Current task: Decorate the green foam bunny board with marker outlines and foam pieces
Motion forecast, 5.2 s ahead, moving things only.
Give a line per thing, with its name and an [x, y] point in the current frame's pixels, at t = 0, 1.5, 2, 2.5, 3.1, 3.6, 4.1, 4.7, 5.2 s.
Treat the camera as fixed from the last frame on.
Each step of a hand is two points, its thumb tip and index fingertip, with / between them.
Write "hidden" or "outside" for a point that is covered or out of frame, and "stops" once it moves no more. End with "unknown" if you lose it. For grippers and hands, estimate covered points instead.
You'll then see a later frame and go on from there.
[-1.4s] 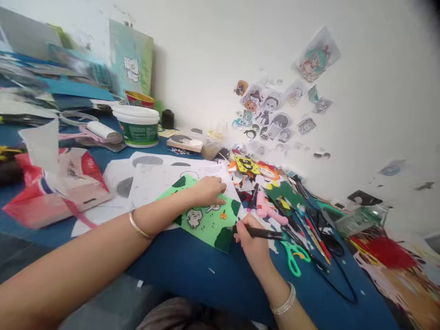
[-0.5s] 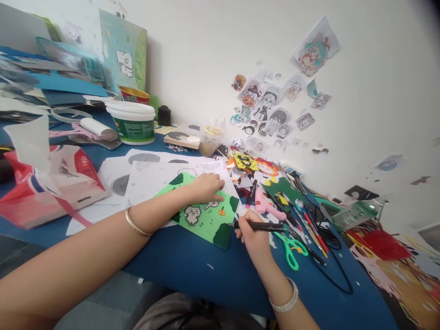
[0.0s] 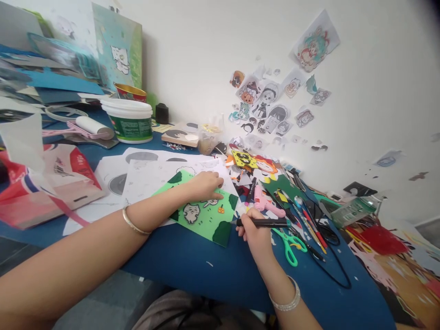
black marker pen: [264, 222] [247, 222] [248, 221] [252, 220] [261, 225] [266, 236] [266, 234] [266, 235] [267, 239]
right hand: [243, 215]/[246, 227] [228, 228]/[231, 232] [229, 227]/[232, 233] [233, 229]/[236, 233] [240, 226]/[242, 232] [243, 226]/[245, 232] [244, 225]/[247, 233] [244, 228]/[247, 237] [243, 231]/[245, 240]

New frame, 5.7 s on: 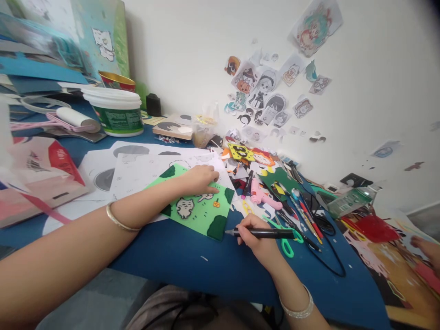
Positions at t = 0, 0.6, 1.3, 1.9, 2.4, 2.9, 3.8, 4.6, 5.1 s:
green foam bunny board: [193, 200] [193, 200] [193, 200] [192, 203] [192, 202] [192, 202] [192, 202] [192, 203] [189, 213]
black marker pen: [263, 233] [263, 237] [262, 237] [254, 226] [248, 227] [248, 229] [250, 223] [263, 218] [268, 217]
left hand: [218, 192]/[214, 183] [218, 192]/[214, 183] [217, 192]/[214, 183] [218, 196]/[216, 187] [218, 197]/[216, 187] [218, 197]/[216, 187] [218, 196]/[217, 187] [219, 195]/[217, 187] [220, 204]/[218, 195]
right hand: [237, 229]/[241, 237] [237, 233]/[239, 240] [236, 234]/[239, 241] [220, 229]/[229, 233] [219, 228]/[228, 235] [217, 228]/[226, 235] [225, 222]/[233, 230] [236, 210]/[241, 221] [245, 200]/[245, 205]

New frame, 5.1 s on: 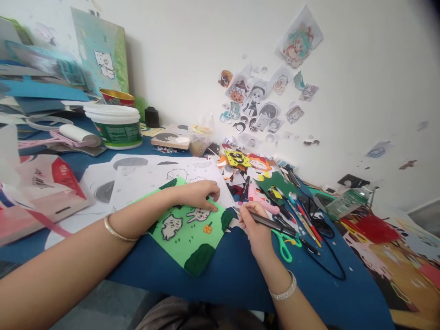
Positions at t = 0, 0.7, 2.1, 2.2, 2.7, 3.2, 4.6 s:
green foam bunny board: [187, 222] [188, 226] [205, 226] [204, 226] [204, 227] [204, 227] [206, 170]
black marker pen: [264, 222] [261, 222] [248, 215] [245, 213] [244, 212] [242, 213] [256, 203]
left hand: [217, 212]/[215, 203] [207, 208]/[205, 198] [208, 195]/[192, 191] [209, 196]/[191, 190] [206, 201]/[191, 194] [207, 200]/[191, 192] [225, 211]/[232, 204]
right hand: [242, 206]/[242, 211] [245, 205]/[238, 210] [220, 222]/[227, 227] [219, 220]/[231, 226] [223, 218]/[236, 226] [222, 219]/[235, 227] [235, 193]/[233, 205]

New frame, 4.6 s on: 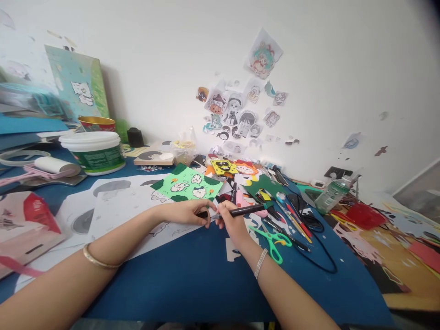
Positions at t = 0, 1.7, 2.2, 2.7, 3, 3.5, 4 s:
green foam bunny board: [188, 185] [190, 187] [184, 203] [175, 225] [176, 229] stops
black marker pen: [241, 211] [249, 207] [250, 206] [242, 217] [231, 222] [232, 223] [243, 216]
left hand: [210, 223]/[218, 215] [174, 185]/[166, 178] unknown
right hand: [219, 204]/[219, 215] [241, 197]/[237, 198] [245, 196]/[236, 192] [221, 214]/[219, 211] [208, 234]/[218, 238] [209, 235]/[218, 239] [219, 217]/[224, 224]

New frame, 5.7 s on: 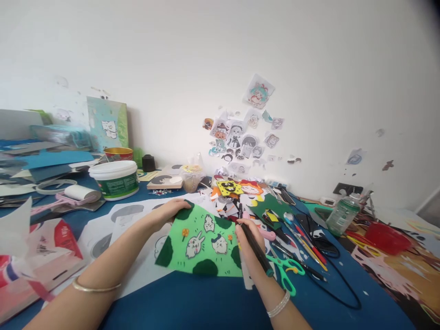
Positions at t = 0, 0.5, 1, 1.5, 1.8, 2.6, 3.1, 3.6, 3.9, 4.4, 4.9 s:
green foam bunny board: [204, 243] [209, 261] [213, 242] [215, 238] [215, 240] [217, 239] [218, 237] [207, 239] [199, 256] [201, 277] hidden
black marker pen: [254, 245] [251, 245] [247, 243] [226, 236] [229, 243] [231, 241] [247, 234] [260, 227] [254, 225] [248, 231] [243, 221]
left hand: [191, 206]/[190, 210] [196, 230]/[185, 227] [192, 248]/[174, 258] [193, 250]/[173, 255] [192, 250]/[175, 254] [193, 249]/[175, 253] [190, 243]/[178, 247] [181, 228]/[173, 230] [173, 232]/[165, 235] [167, 255]/[160, 247] unknown
right hand: [238, 226]/[236, 222] [226, 227]/[221, 229] [223, 234]/[222, 233] [207, 245]/[213, 251] [209, 251]/[215, 256] [211, 247]/[218, 251] [223, 229]/[227, 237] [238, 217]/[239, 226] [234, 216]/[233, 222] [225, 224]/[228, 228] [219, 222]/[222, 227]

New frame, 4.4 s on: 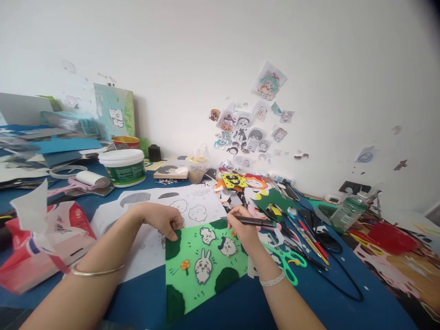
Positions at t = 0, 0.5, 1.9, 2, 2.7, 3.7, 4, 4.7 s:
green foam bunny board: [206, 262] hidden [208, 262] [208, 262] [208, 262] [201, 233] [191, 207] [188, 201]
black marker pen: [253, 222] [248, 213] [212, 219] [213, 219] [214, 216] [266, 204] [268, 204] [306, 240]
right hand: [230, 214]/[233, 218] [224, 212]/[227, 217] [195, 223]/[198, 226] [196, 223]/[199, 226] [197, 223]/[201, 226] [246, 195]/[247, 202] [246, 195]/[247, 201] [277, 219]/[270, 229]

